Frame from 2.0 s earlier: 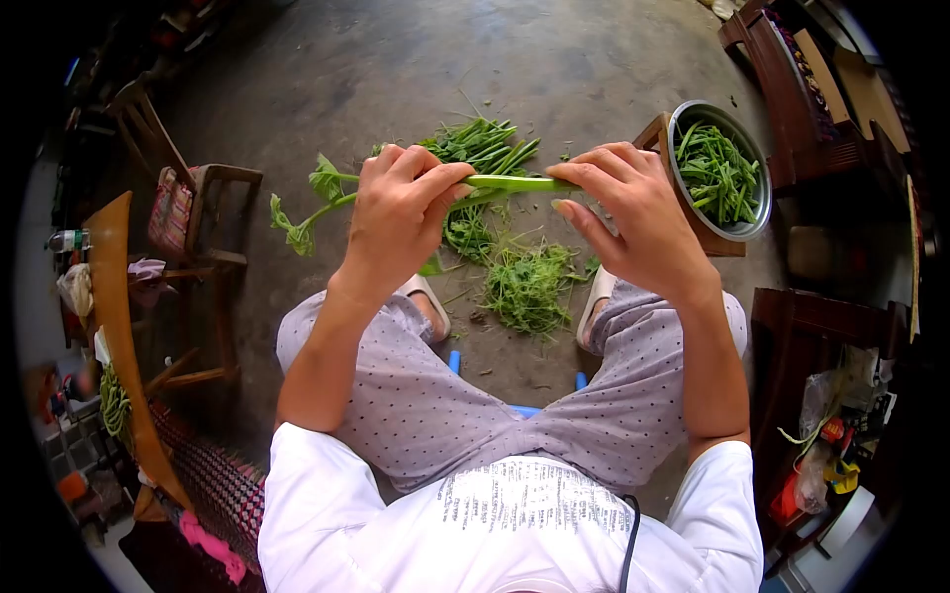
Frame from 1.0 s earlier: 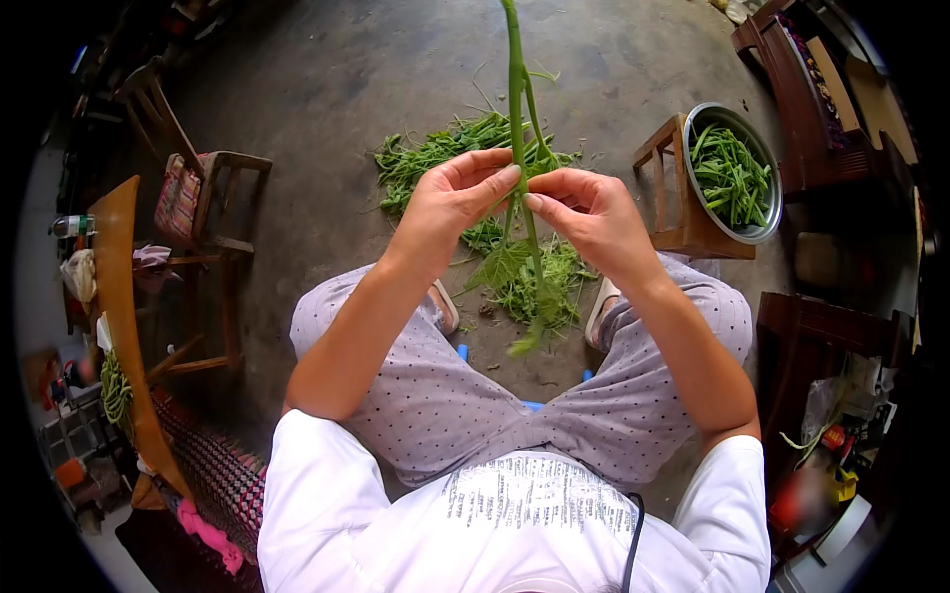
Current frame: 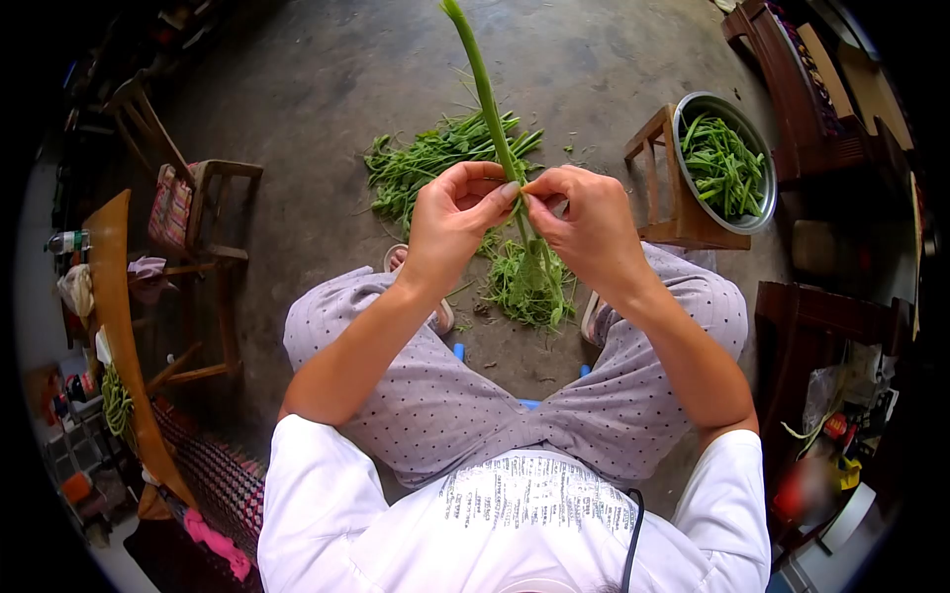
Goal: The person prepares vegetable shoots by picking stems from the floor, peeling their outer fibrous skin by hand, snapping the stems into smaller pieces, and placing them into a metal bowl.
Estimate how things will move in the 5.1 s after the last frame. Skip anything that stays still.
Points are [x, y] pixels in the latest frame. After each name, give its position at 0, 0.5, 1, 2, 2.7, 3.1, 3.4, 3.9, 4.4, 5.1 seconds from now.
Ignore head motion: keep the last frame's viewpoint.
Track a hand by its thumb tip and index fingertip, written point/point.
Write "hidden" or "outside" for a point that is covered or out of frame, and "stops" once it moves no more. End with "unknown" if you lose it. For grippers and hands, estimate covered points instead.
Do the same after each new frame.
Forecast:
leafy green vegetable shoot: [515, 185] [515, 182] [504, 201] [478, 213] [493, 208] [496, 208] [489, 207] [503, 225] [491, 231] [492, 206]
left hand: [514, 185]/[508, 172] [522, 189]/[526, 175] [506, 210]/[512, 203] [477, 218]/[491, 205] [494, 216]/[501, 196] [501, 219]/[508, 197] [494, 216]/[501, 194] [499, 246]/[511, 233] [491, 243]/[505, 233] [493, 213]/[503, 191]
right hand: [533, 200]/[532, 192] [533, 199]/[543, 197] [587, 142]/[571, 150] [571, 196]/[573, 198] [514, 230]/[517, 226] [516, 232]/[522, 224] [527, 212]/[538, 206] [601, 126]/[582, 139] [784, 101]/[766, 76] [517, 225]/[517, 217]

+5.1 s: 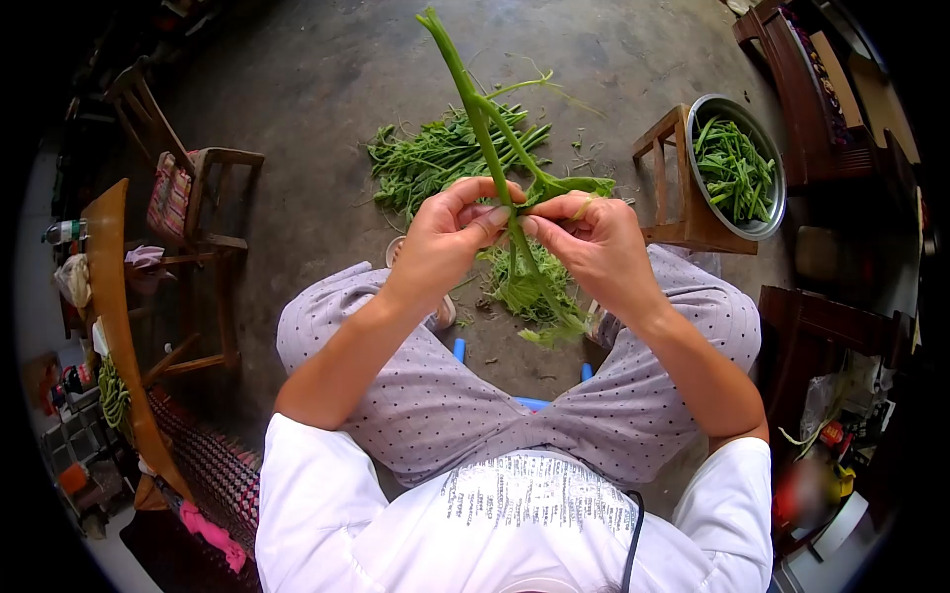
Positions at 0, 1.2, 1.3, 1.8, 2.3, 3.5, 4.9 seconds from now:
left hand: [507, 212]/[518, 190] [512, 214]/[527, 189] [514, 215]/[529, 189] [519, 216]/[531, 189] [520, 208]/[528, 187] [505, 214]/[515, 201] [509, 195]/[513, 170]
right hand: [532, 226]/[531, 217] [536, 222]/[533, 208] [537, 223]/[534, 208] [532, 222]/[535, 212] [536, 216]/[539, 208] [724, 105]/[700, 103] [528, 213]/[525, 205]

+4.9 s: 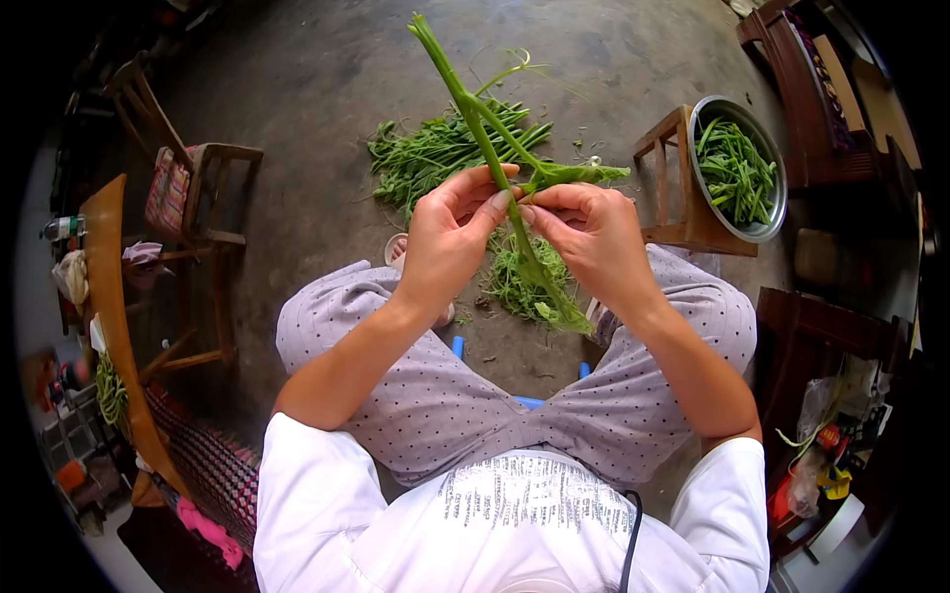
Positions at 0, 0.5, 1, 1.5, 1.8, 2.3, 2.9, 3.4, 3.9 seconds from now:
leafy green vegetable shoot: [506, 190] [509, 191] [509, 192] [491, 190] [495, 187] [502, 193] [440, 197] [499, 197] [508, 199]
left hand: [511, 195]/[515, 170] [514, 201]/[518, 173] [516, 207]/[514, 171] [498, 201]/[505, 181] [505, 205]/[514, 190] [497, 223]/[511, 211] [437, 184]/[456, 161] [454, 195]/[492, 163] [508, 212]/[511, 170]
right hand: [531, 213]/[528, 205] [529, 216]/[534, 208] [533, 206]/[541, 202] [588, 138]/[568, 131] [606, 129]/[581, 110] [654, 113]/[640, 100] [796, 131]/[778, 108] [538, 218]/[540, 203] [544, 221]/[545, 210]

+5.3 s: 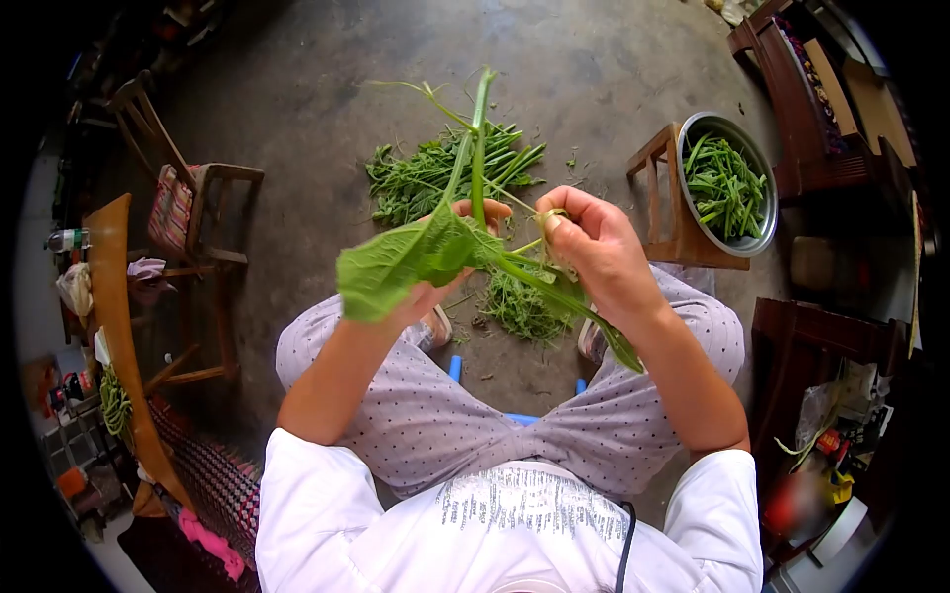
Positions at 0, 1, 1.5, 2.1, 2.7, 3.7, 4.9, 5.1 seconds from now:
leafy green vegetable shoot: [481, 222] [489, 218] [488, 235] [411, 247] [433, 226] [479, 223] [421, 253] [397, 249]
strips of peeled fibrous skin: [554, 219] [534, 251] [561, 206] [697, 159] hidden hidden hidden hidden
left hand: [456, 233]/[492, 210] [486, 229]/[485, 193] [487, 255]/[490, 216] [398, 244]/[422, 210] [423, 223]/[428, 187] [463, 225]/[469, 207] [325, 153]/[348, 144] [280, 156]/[300, 146]
right hand: [537, 228]/[535, 227] [524, 216]/[524, 225] [566, 172]/[562, 177] [737, 130]/[731, 138] [473, 273]/[472, 229] [496, 246]/[491, 234] [490, 302]/[512, 306] [502, 311]/[524, 313]

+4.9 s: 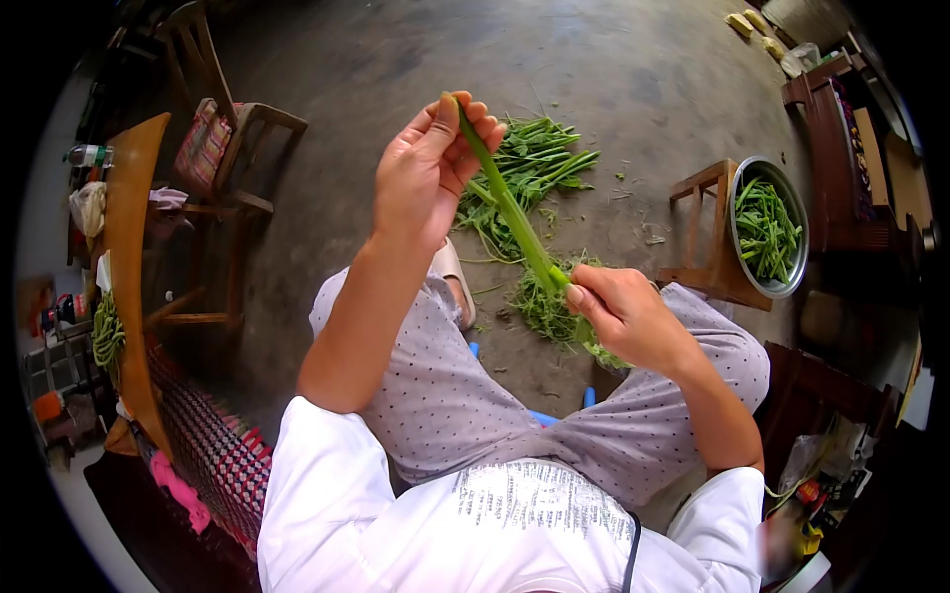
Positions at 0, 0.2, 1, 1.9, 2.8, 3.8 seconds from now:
leafy green vegetable shoot: [522, 230] [496, 220] [507, 237] [548, 238] [593, 216] [626, 213]
strips of peeled fibrous skin: hidden hidden hidden [612, 267] [662, 262] [682, 260]
left hand: [444, 103]/[468, 101] [386, 93]/[409, 89] [395, 92]/[419, 90] [473, 105]/[505, 101] [576, 201]/[562, 138] [597, 233]/[603, 204]
right hand: [574, 292]/[590, 301] [579, 304]/[596, 310] [586, 241]/[559, 244] [558, 258]/[553, 267] [604, 252]/[589, 262] [632, 237]/[625, 246]

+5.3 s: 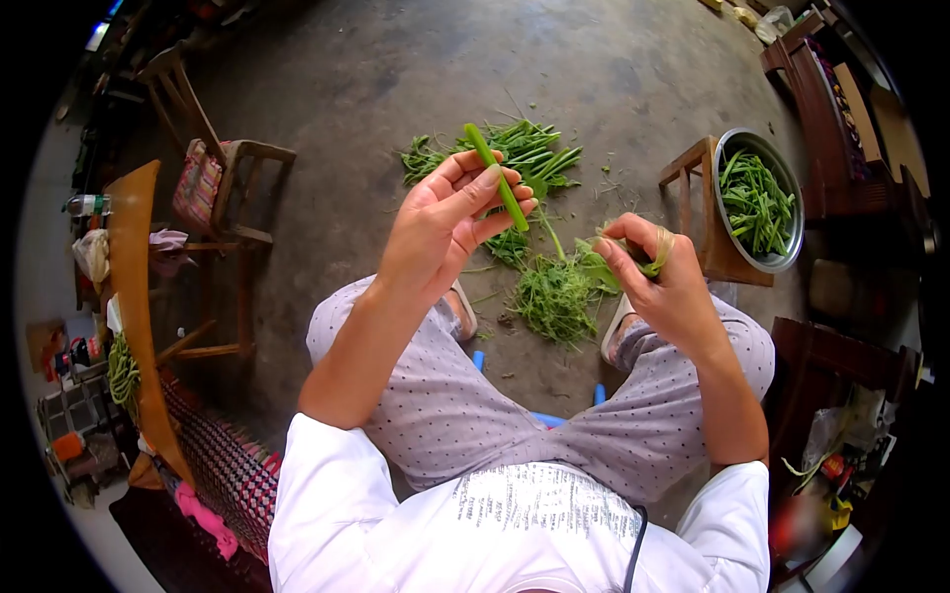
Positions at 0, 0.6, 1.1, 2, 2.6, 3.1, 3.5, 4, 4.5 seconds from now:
leafy green vegetable shoot: [512, 208] [550, 228] [547, 234] [546, 241] [591, 235] [610, 238] [601, 226] [560, 189] [528, 180]
strips of peeled fibrous skin: [658, 252] [648, 280] [634, 275] [656, 266] [625, 243] [663, 199] [671, 203] [674, 213] [666, 213]
left hand: [485, 170]/[499, 156] [528, 189]/[535, 180] [526, 195]/[534, 183] [525, 201]/[533, 178] [618, 267]/[602, 240] [599, 247]/[587, 234] [596, 229]/[594, 214] [537, 169]/[545, 160] [489, 157]/[509, 146]
right hand: [604, 247]/[614, 247] [586, 266]/[582, 245] [581, 267]/[576, 250] [590, 270]/[592, 253] [643, 183]/[585, 196] [664, 197]/[630, 194] [630, 215]/[627, 208] [628, 231]/[635, 228] [661, 216]/[662, 224]

